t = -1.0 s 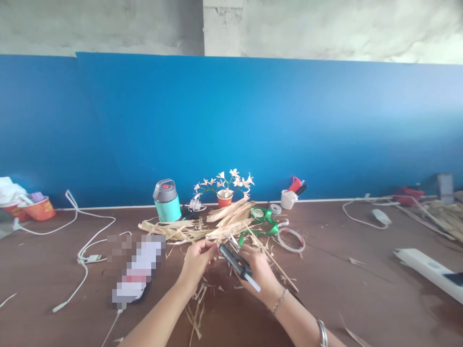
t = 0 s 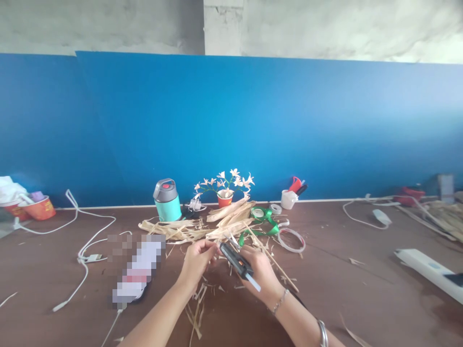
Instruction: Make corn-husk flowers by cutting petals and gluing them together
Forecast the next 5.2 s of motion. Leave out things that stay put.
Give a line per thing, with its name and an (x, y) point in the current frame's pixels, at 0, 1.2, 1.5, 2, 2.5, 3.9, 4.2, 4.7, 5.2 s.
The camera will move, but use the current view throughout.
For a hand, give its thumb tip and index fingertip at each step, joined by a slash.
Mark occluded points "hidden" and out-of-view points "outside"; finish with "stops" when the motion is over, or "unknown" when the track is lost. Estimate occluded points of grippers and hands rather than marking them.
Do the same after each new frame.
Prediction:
black hot glue gun: (235, 259) (224, 261) (221, 265) stops
right hand: (241, 269)/(241, 270) (222, 319)/(222, 254) (223, 326)/(223, 268) (225, 326)/(222, 265) (224, 323)/(222, 267) (223, 319)/(227, 273) stops

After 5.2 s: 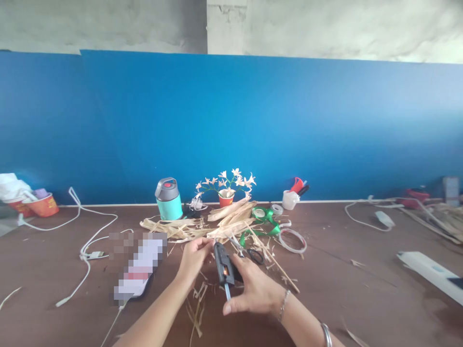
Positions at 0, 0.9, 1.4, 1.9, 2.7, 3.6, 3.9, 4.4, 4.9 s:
black hot glue gun: (224, 264) (231, 254) (277, 238) (282, 242) (292, 249) stops
small corn-husk flower: (213, 240) (211, 237) (212, 236) (207, 231) (208, 233) (208, 237) (210, 238) stops
left hand: (217, 240)/(216, 245) (209, 241)/(211, 243) (213, 239)/(214, 243) (207, 234)/(209, 238) (207, 236)/(208, 243) (209, 237)/(212, 243) (212, 237)/(212, 245) (212, 237)/(212, 245) (213, 242)/(214, 248)
right hand: (224, 319)/(227, 271) (228, 294)/(229, 257) (283, 252)/(280, 240) (274, 248)/(268, 246) (221, 257)/(215, 254) (217, 254)/(214, 247) (217, 250)/(214, 252) (218, 250)/(213, 253) (223, 239)/(222, 243)

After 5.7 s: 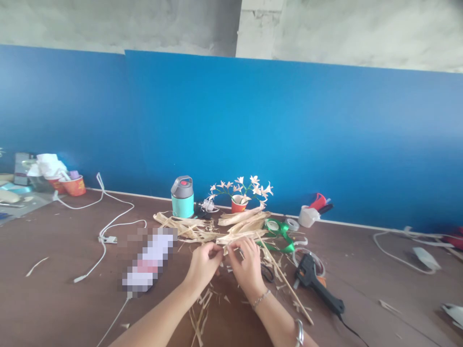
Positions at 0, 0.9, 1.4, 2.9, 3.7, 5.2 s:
small corn-husk flower: (224, 248) (215, 236) (217, 234) (224, 247) stops
left hand: (223, 251)/(224, 257) (216, 238)/(216, 246) (217, 239)/(218, 247) (223, 248)/(224, 256) stops
right hand: (231, 248)/(231, 252) (224, 258)/(222, 260) (227, 261)/(223, 263) (231, 248)/(230, 248) stops

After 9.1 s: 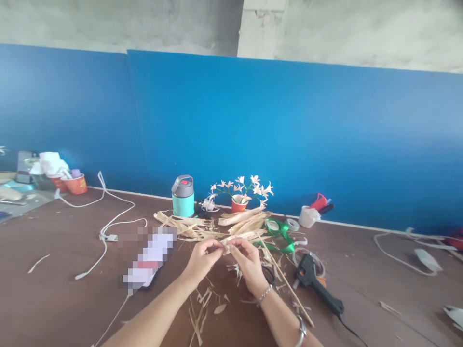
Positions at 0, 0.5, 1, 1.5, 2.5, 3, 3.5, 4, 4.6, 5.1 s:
black hot glue gun: (309, 274) (309, 274) (309, 274) (309, 274) (309, 274) (309, 274) (308, 273) (299, 251) (245, 270) (244, 270)
left hand: (223, 249)/(225, 254) (225, 249)/(224, 254) (225, 251)/(225, 255) (225, 251)/(226, 254) (222, 246)/(221, 245) (221, 247)/(222, 250) (227, 247)/(225, 253) stops
right hand: (230, 245)/(228, 247) (229, 246)/(229, 247) (229, 246)/(228, 247) (229, 246)/(229, 247) (235, 242)/(236, 244) (242, 238)/(242, 238) (324, 288)/(322, 277) (294, 258)/(295, 256) (251, 279)/(247, 277) (249, 278)/(247, 278)

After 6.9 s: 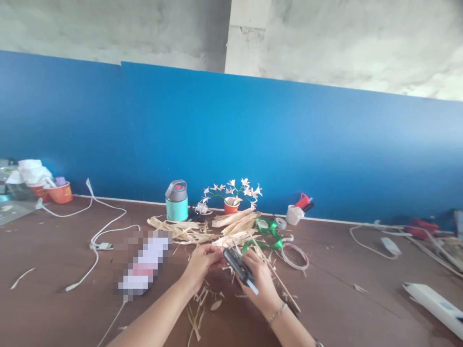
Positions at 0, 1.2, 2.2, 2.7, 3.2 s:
black hot glue gun: (238, 265) (239, 265) (246, 268) (296, 267) (298, 269)
small corn-husk flower: (222, 249) (223, 249) (214, 236) (205, 228) (199, 226)
left hand: (226, 251)/(221, 254) (226, 251)/(221, 255) (216, 244)/(216, 248) (208, 236)/(208, 239) (203, 232)/(202, 236)
right hand: (243, 273)/(242, 276) (243, 273)/(241, 275) (260, 277)/(252, 268) (307, 277)/(303, 270) (203, 264)/(198, 266)

